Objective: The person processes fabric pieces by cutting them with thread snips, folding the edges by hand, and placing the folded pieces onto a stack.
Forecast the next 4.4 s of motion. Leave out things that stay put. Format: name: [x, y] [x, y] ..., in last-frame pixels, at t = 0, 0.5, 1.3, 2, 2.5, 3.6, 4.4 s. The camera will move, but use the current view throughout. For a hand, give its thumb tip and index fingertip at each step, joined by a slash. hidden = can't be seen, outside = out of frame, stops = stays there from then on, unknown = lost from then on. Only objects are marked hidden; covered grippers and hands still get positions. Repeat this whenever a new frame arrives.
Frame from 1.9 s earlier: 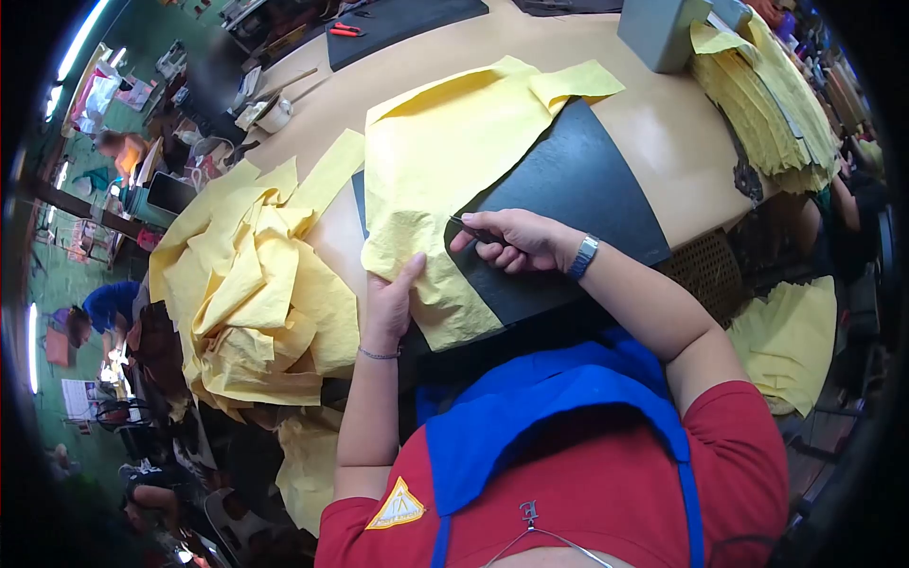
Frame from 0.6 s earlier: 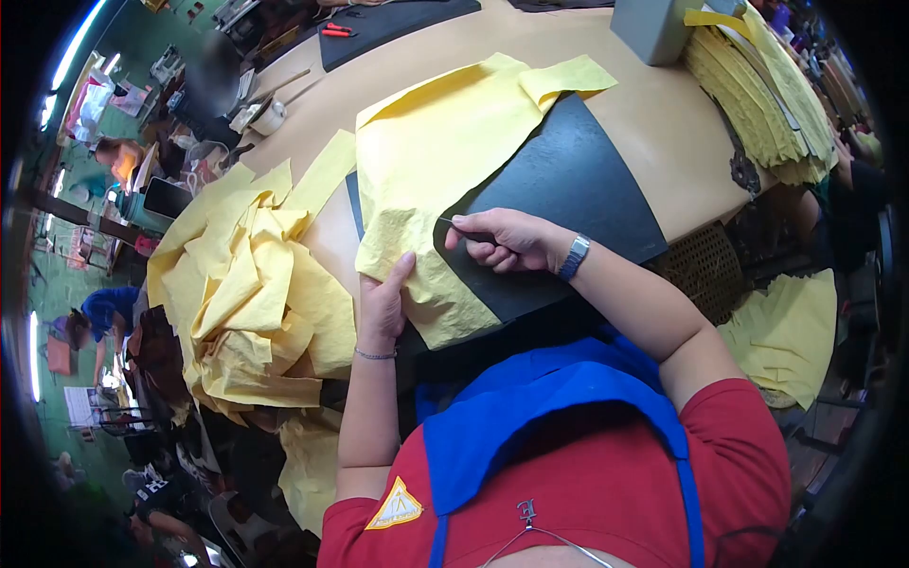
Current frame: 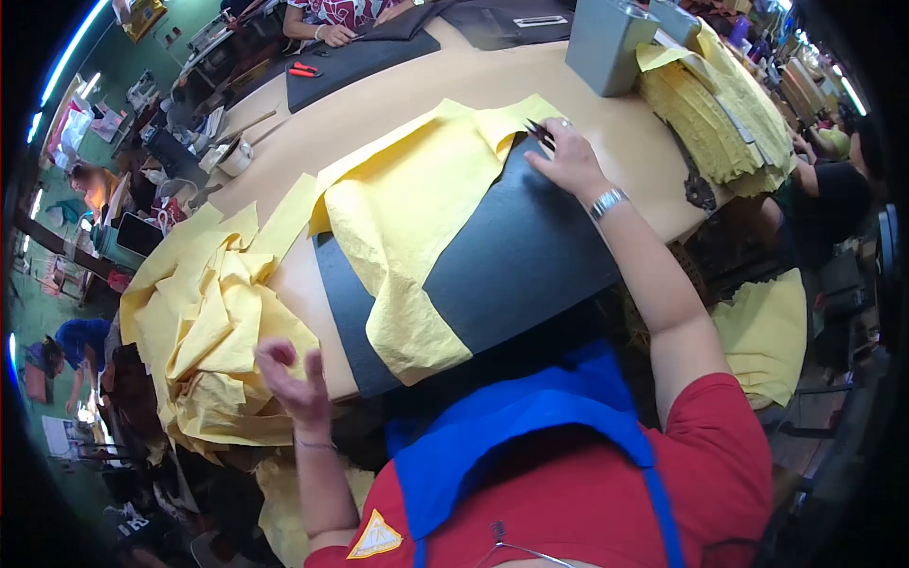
black thread snips: [541, 135] [580, 143] [491, 213] [488, 216] [488, 221] [645, 157] [645, 157]
yellow fabric piece: [412, 199] [386, 198] [363, 223] [358, 230] [356, 231] [390, 222] [392, 272]
left hand: [322, 346]/[295, 349] [414, 263]/[391, 221] [444, 218]/[439, 218] [445, 218]/[439, 217] [444, 218]/[439, 216] [416, 238]/[378, 187] [526, 269]/[502, 239]
right hand: [524, 151]/[531, 130] [581, 146]/[578, 137] [485, 196]/[467, 218] [482, 199]/[469, 220] [482, 204]/[469, 226] [526, 249]/[528, 210] [549, 200]/[533, 180]

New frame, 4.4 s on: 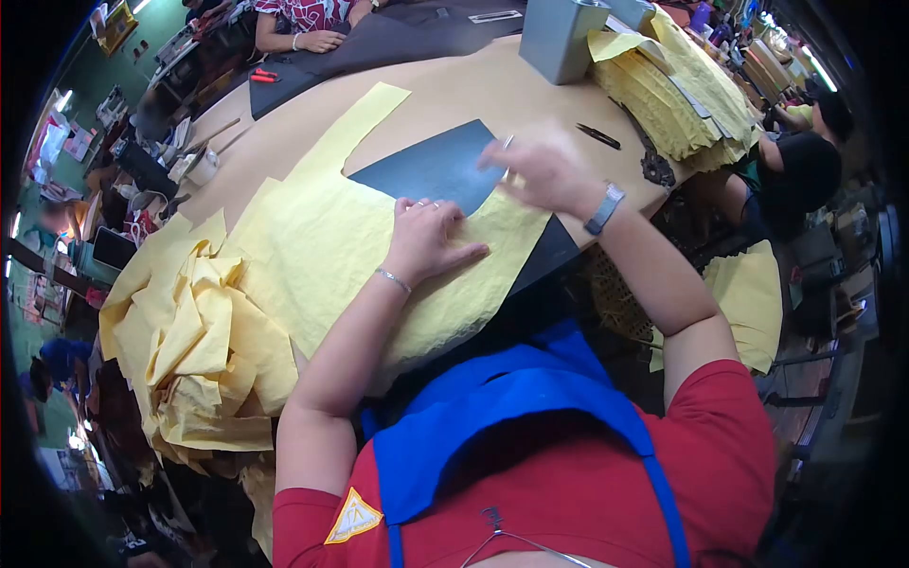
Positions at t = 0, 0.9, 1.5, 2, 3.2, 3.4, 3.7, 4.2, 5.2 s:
yellow fabric piece: [352, 263] [383, 289] [381, 281] [383, 284] [474, 256] [472, 265] [474, 261] [473, 263] [458, 275]
left hand: [482, 252]/[457, 224] [428, 233]/[438, 228] [402, 218]/[407, 213] [397, 212]/[399, 203] [425, 238]/[426, 229] [424, 240]/[424, 233] [425, 239]/[426, 236] [406, 272]/[407, 265] [376, 288]/[381, 282]
right hand: [499, 182]/[483, 163] [484, 239]/[468, 225] [467, 237]/[437, 220] [485, 239]/[477, 231] [473, 207]/[457, 193] [458, 245]/[448, 208] [465, 223]/[468, 177] [437, 295]/[428, 241] [414, 317]/[402, 268]

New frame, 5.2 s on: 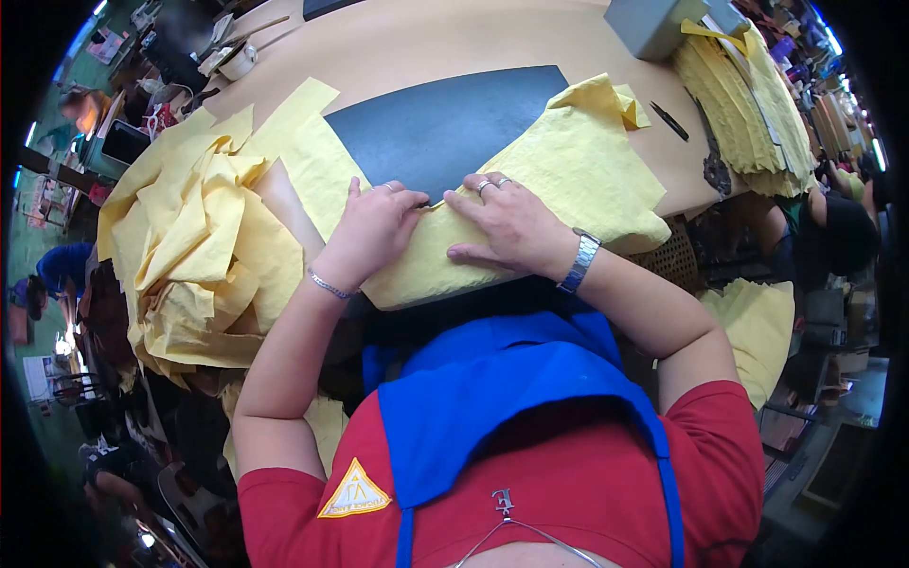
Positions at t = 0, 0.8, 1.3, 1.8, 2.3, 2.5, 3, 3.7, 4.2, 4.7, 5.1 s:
yellow fabric piece: [511, 220] [509, 221] [493, 217] [384, 264] [186, 484] [182, 558] [273, 453] [251, 436] stops
yellow fabric piece: hidden hidden hidden hidden hidden hidden hidden [190, 236] [476, 144] [472, 171] [442, 158]
left hand: [414, 214]/[420, 209] [379, 221]/[384, 218] [373, 249]/[340, 232] [246, 280]/[250, 246] unknown
right hand: [451, 255]/[448, 199] [439, 277]/[416, 211] [460, 244]/[462, 185] [502, 403]/[486, 377] [468, 385]/[461, 374] [437, 339]/[447, 320] [500, 222]/[508, 210] [525, 195]/[532, 192] [572, 160]/[570, 148] [563, 158]/[584, 139] [536, 184]/[560, 177]

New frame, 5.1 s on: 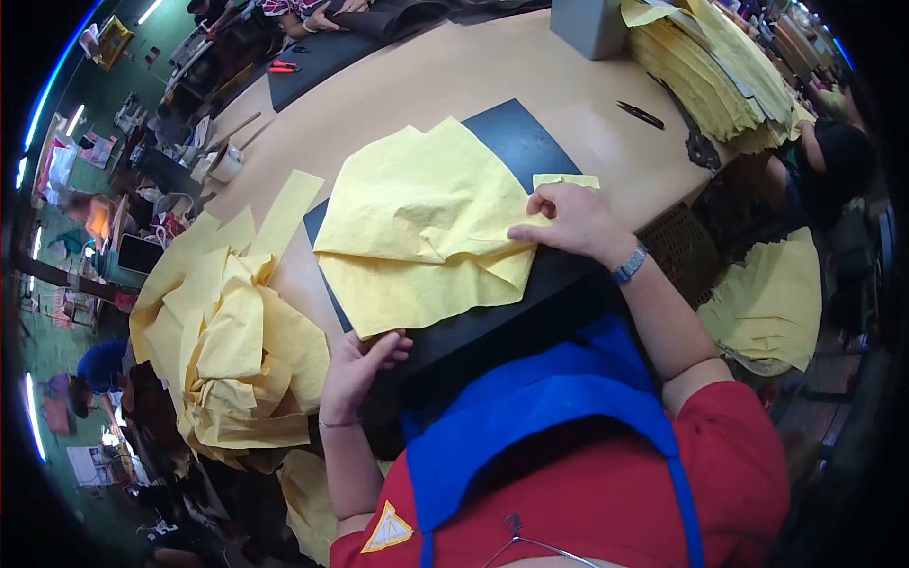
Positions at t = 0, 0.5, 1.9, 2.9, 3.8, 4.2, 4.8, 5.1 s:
black thread snips: [642, 115] [642, 115] [642, 115] [455, 278] [448, 268] [449, 270] [455, 214] [427, 213]
yellow fabric piece: [426, 227] [417, 223] [359, 43] [409, 191] [407, 192] [405, 192] [420, 211] [392, 215]
left hand: [382, 325]/[387, 316] [389, 291]/[371, 318] [172, 234]/[181, 204] [373, 296]/[366, 276] [372, 297]/[364, 274] [371, 295]/[365, 274] [368, 365]/[366, 368] [375, 227]/[374, 224]
right hand: [520, 227]/[543, 212] [500, 256]/[503, 235] outside [432, 258]/[429, 287] [437, 250]/[432, 281] [436, 253]/[433, 283] [445, 240]/[451, 208] [419, 213]/[423, 210]

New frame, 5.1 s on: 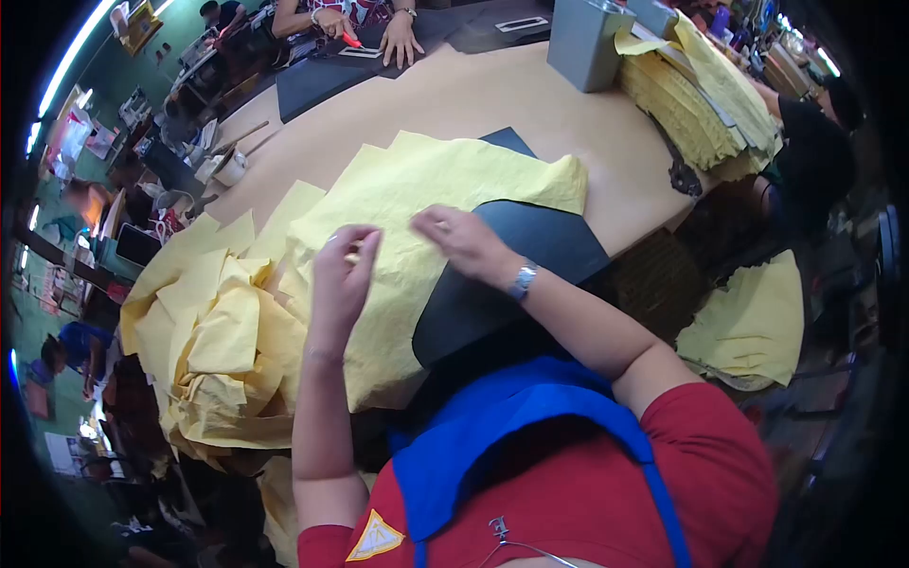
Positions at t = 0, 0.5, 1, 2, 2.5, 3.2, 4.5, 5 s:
black thread snips: [425, 226] [495, 217] [489, 216] [483, 216] [616, 165] [637, 169] stops
yellow fabric piece: [391, 227] [373, 235] [369, 235] [367, 232] [379, 235] [369, 267] [405, 275] [423, 286]
left hand: [376, 235]/[375, 233] [449, 220]/[442, 220] [448, 219]/[442, 218] [449, 220]/[441, 221] [417, 289]/[407, 227] [415, 288]/[362, 244] [512, 255]/[492, 232] [491, 236]/[492, 234]
right hand: [417, 227]/[420, 225] [490, 198]/[477, 221] [486, 199]/[475, 220] [480, 201]/[471, 221] [608, 160]/[614, 155] [531, 198]/[518, 181] [538, 223]/[526, 217] [536, 224]/[529, 222]

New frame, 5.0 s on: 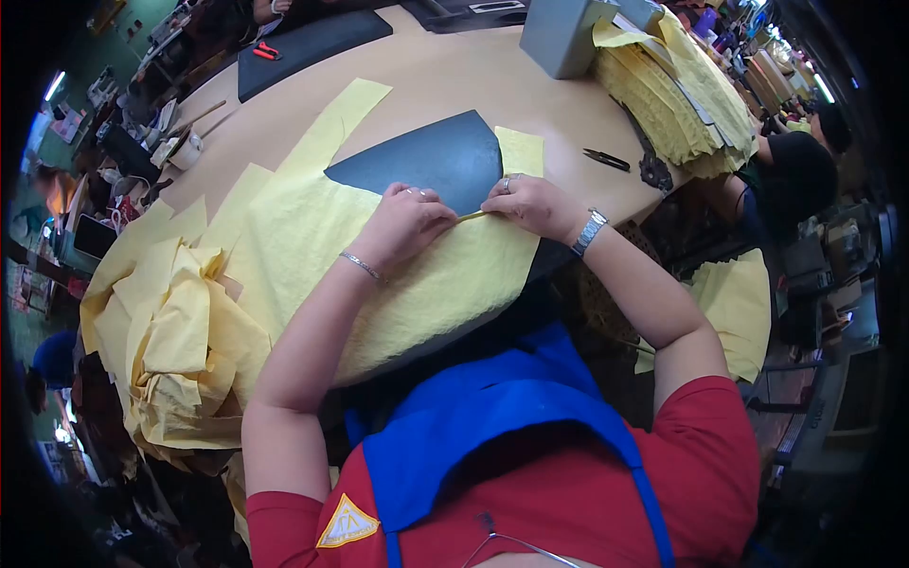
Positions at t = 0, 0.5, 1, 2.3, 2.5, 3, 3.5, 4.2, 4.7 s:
yellow fabric piece: [376, 277] [380, 287] [383, 282] [386, 279] [435, 262] [452, 264] [451, 268] [447, 279] [443, 277]
left hand: [449, 225]/[450, 222] [443, 229]/[449, 224] [406, 221]/[412, 216] [357, 274]/[345, 245] [429, 330]/[420, 264] [413, 254]/[406, 233] [403, 263]/[404, 251] [385, 294]/[386, 284] [370, 307]/[374, 299]
right hand: [498, 213]/[490, 210] [500, 224]/[479, 211] [478, 238]/[460, 219] [515, 209]/[511, 203] [492, 141]/[485, 127] [448, 216]/[439, 203] [444, 272]/[434, 211] [419, 314]/[413, 246] [403, 327]/[389, 278]

